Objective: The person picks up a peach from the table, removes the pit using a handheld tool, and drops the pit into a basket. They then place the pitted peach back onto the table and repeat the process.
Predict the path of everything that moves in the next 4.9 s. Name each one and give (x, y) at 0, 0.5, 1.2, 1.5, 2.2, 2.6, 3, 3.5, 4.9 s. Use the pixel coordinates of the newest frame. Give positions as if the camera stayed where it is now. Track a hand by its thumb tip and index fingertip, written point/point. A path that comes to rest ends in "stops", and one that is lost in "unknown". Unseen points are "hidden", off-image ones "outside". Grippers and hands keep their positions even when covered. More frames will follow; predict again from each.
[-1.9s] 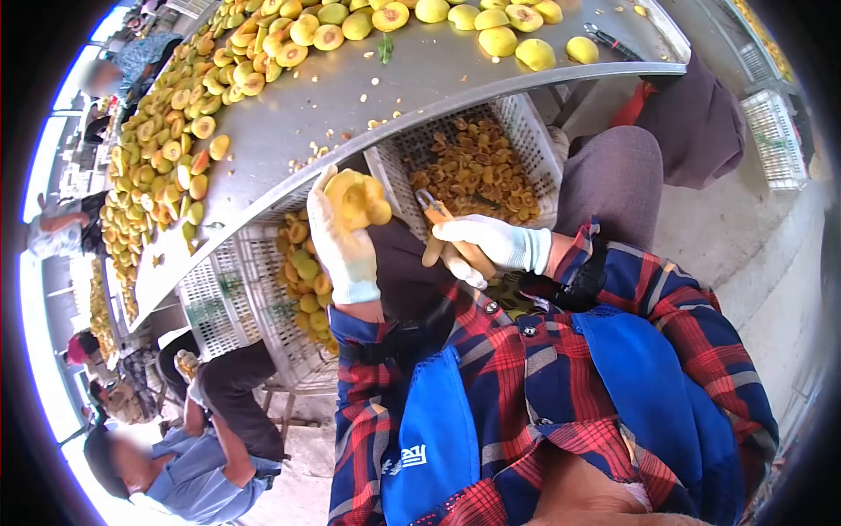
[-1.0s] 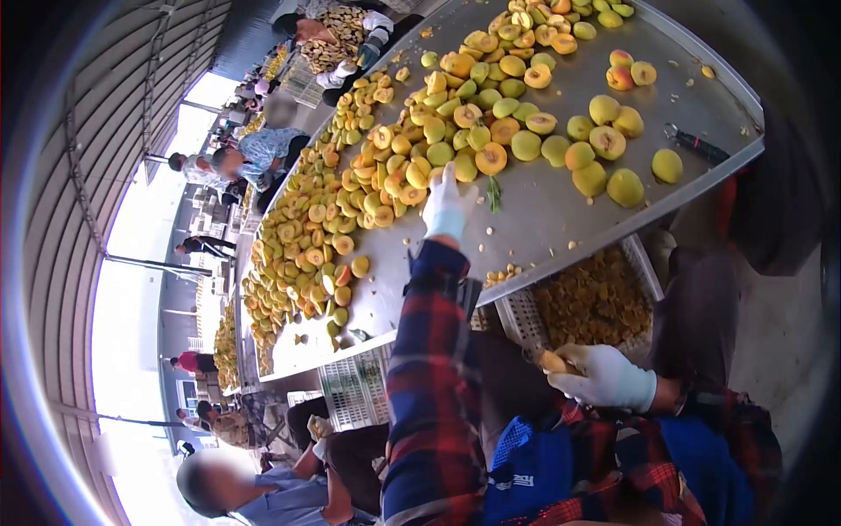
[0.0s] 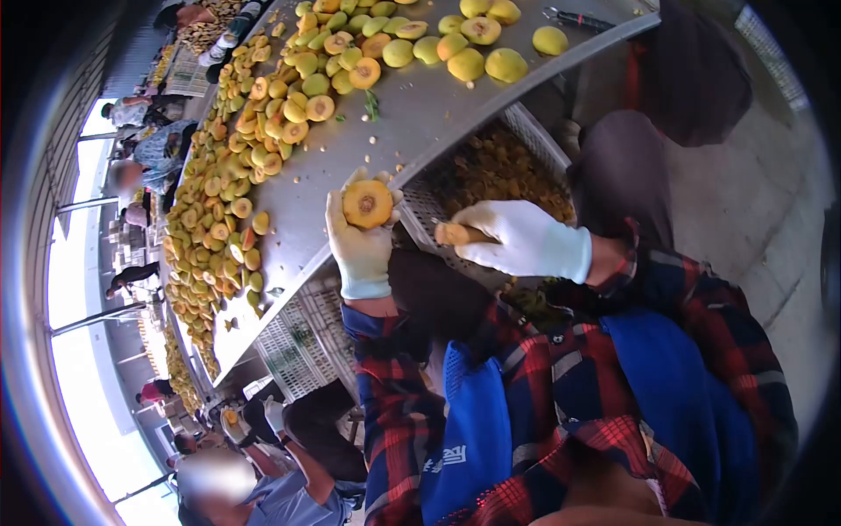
wooden-handled pitting tool: (451, 234) (424, 240) (433, 261) (436, 254) (446, 231) (448, 234) (424, 201) (395, 192) (418, 211)
yellow peach half: (367, 204) (397, 238) (409, 244) (403, 226) hidden hidden hidden hidden hidden
yellow peach half: (296, 108) (296, 108) (296, 108) (296, 108) (296, 108) (295, 105) (297, 128) (365, 189) (390, 210)
left hand: (330, 195)/(363, 174) (352, 237)/(386, 209) (375, 227)/(409, 215) (365, 221)/(397, 200) (297, 213)/(284, 203) (291, 96)/(276, 106) (278, 130)/(295, 125) (320, 193)/(355, 163) (344, 207)/(374, 185)
right hand: (465, 253)/(459, 231) (430, 261)/(444, 249) (434, 268)/(453, 297) (439, 269)/(452, 290) (460, 244)/(464, 221) (463, 239)/(468, 224) (434, 217)/(439, 196) (403, 211)/(413, 196) (416, 227)/(445, 243)

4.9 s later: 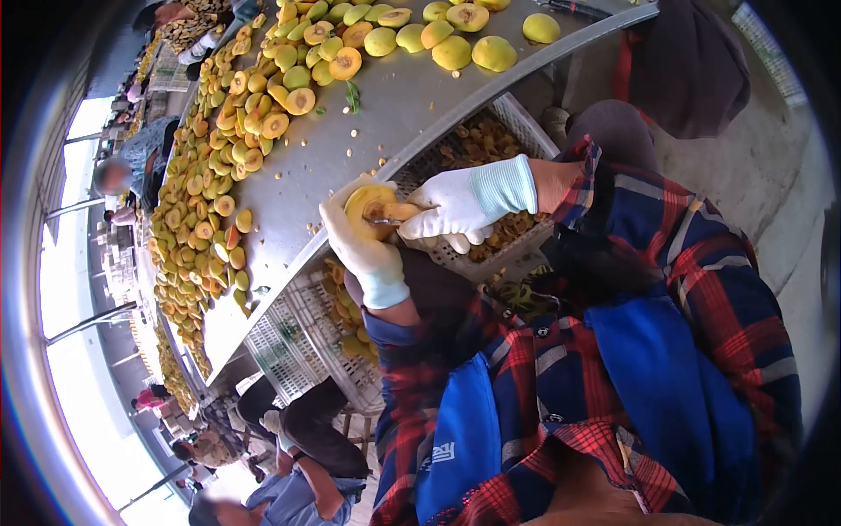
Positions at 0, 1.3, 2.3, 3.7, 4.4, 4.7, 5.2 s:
wooden-handled pitting tool: (401, 212) (428, 224) (395, 193) (388, 204) (393, 225) (399, 223) (402, 227)
yellow peach half: (372, 210) (323, 264) hidden hidden hidden hidden hidden
yellow peach half: hidden hidden (281, 117) (364, 203) (366, 215) (372, 220) (379, 224)
left hand: (323, 211)/(355, 184) (293, 257)/(312, 245) (309, 117)/(288, 119) (324, 198)/(352, 181) (331, 200)/(360, 197) (330, 198)/(368, 196) (339, 198)/(379, 203)
right hand: (399, 230)/(430, 245) (418, 230)/(436, 262) (394, 210)/(393, 220) (395, 223)/(401, 206) (392, 241)/(417, 271) (401, 244)/(430, 264) (406, 246)/(442, 263)

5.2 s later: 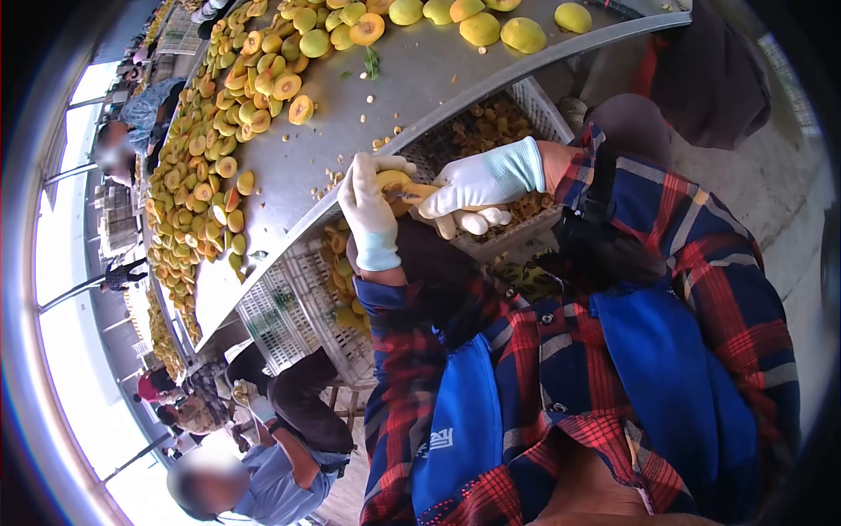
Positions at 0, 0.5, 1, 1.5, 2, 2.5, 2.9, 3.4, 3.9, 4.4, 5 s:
wooden-handled pitting tool: (417, 195) (411, 199) (456, 204) (450, 182) (403, 137) (397, 160) (401, 165) (404, 161) (417, 163) (411, 169) (413, 184)
yellow peach half: (393, 189) (390, 187) (326, 219) hidden hidden hidden hidden hidden hidden hidden hidden
yellow peach half: (301, 109) (301, 109) (301, 109) (301, 109) (318, 123) (370, 153) (372, 159) (376, 151) (390, 159) (378, 154) (385, 168)
left hand: (353, 159)/(394, 168) (337, 162)/(392, 162) (298, 208)/(317, 202) (292, 113)/(275, 118) (313, 114)/(317, 109) (331, 147)/(355, 131) (348, 145)/(361, 136) (331, 153)/(360, 122) (350, 143)/(382, 133) (346, 161)/(360, 138) (331, 164)/(367, 148)
right hand: (420, 215)/(454, 236) (416, 210)/(442, 244) (466, 215)/(474, 202) (473, 183)/(476, 181) (412, 157)/(428, 151) (406, 179)/(418, 167) (407, 185)/(426, 198) (413, 179)/(418, 163) (434, 173)/(438, 157) (409, 180)/(430, 200) (413, 204)/(436, 226)

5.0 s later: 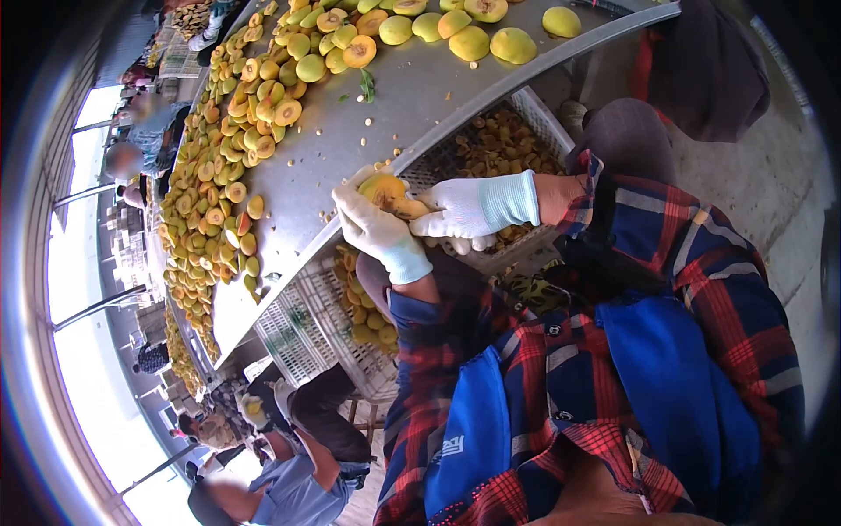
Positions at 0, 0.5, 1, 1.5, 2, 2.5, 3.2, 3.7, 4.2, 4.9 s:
wooden-handled pitting tool: (411, 209) (406, 230) (433, 195) (418, 196) (412, 201) (439, 204) (419, 220) (422, 216) (409, 226) (415, 213)
yellow peach half: (384, 195) (384, 201) (331, 294) hidden hidden hidden hidden hidden hidden hidden
yellow peach half: hidden hidden hidden hidden (293, 106) (320, 129) (364, 203) (379, 213) (379, 222) (386, 216)
left hand: (330, 196)/(365, 175) (332, 195)/(374, 177) (301, 266)/(313, 264) (297, 115)/(273, 108) (306, 108)/(284, 105) (331, 129)/(312, 120) (311, 218)/(368, 176) (357, 234)/(357, 188) (336, 228)/(371, 195) (341, 229)/(383, 193)
right hand: (412, 229)/(436, 248) (409, 231)/(438, 264) (434, 208)/(440, 230) (415, 217)/(424, 229) (415, 217)/(425, 206) (447, 219)/(451, 201) (426, 240)/(432, 222) (429, 233)/(440, 213) (412, 243)/(421, 229) (422, 230)/(434, 211)

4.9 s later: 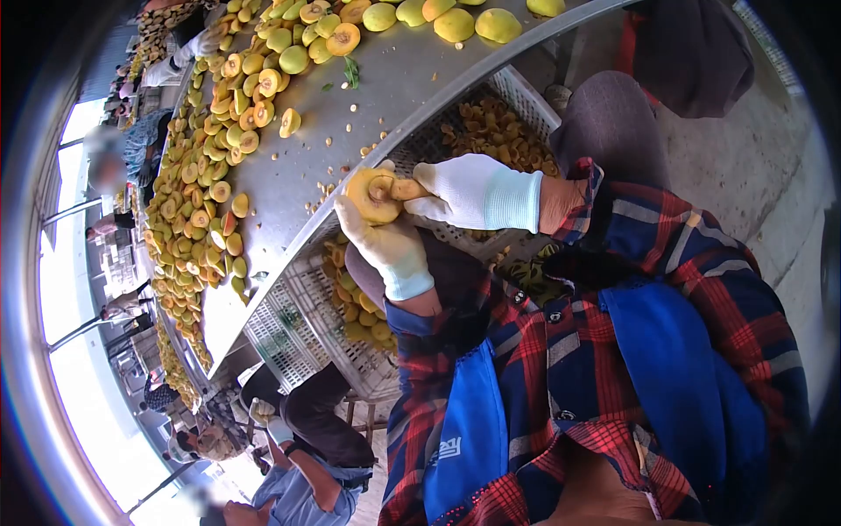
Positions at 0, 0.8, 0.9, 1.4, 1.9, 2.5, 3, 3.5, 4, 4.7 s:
wooden-handled pitting tool: (406, 191) (406, 196) (405, 198) (406, 196) (406, 196) (404, 200) (410, 173) (405, 184) (406, 194) (412, 208)
yellow peach half: (376, 195) (378, 187) (377, 188) (375, 187) (376, 185) (375, 186) (380, 160) (375, 166) (383, 174) (396, 183)
left hand: (330, 209)/(372, 171) (348, 195)/(379, 176) (348, 195)/(372, 178) (354, 195)/(357, 179) (372, 190)/(354, 171) (366, 193)/(347, 175) (354, 170)/(358, 142) (350, 166)/(353, 148) (353, 165)/(369, 155) (365, 168)/(382, 160)
right hand: (415, 208)/(426, 189) (400, 208)/(429, 238) (401, 207)/(430, 242) (400, 209)/(434, 240) (403, 198)/(425, 242) (401, 209)/(427, 245) (404, 184)/(429, 226) (397, 198)/(426, 232) (399, 210)/(431, 237) (402, 215)/(429, 251)

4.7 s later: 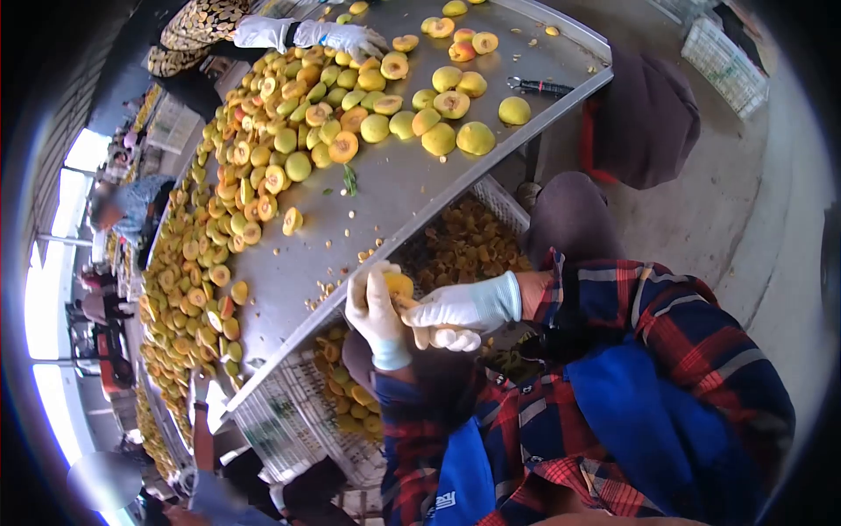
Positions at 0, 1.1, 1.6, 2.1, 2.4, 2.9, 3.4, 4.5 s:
wooden-handled pitting tool: (410, 308) (420, 293) (420, 285) (424, 278) (416, 292) (378, 325) (395, 336) (429, 296)
yellow peach half: hidden hidden hidden (329, 239) (333, 263) (355, 317) (374, 327) hidden
left hand: (370, 273)/(383, 266) (315, 364)/(311, 361) (309, 251)/(287, 256) (368, 249)/(335, 254) (314, 257)/(314, 248) (312, 328)/(340, 290) (325, 317)/(366, 301) (301, 351)/(306, 349)
right hand: (402, 314)/(425, 344) (421, 289)/(416, 330) (419, 304)/(424, 311) (420, 296)/(429, 298) (415, 312)/(421, 305) (382, 345)/(396, 333) (399, 349)/(424, 362) (430, 296)/(426, 330)

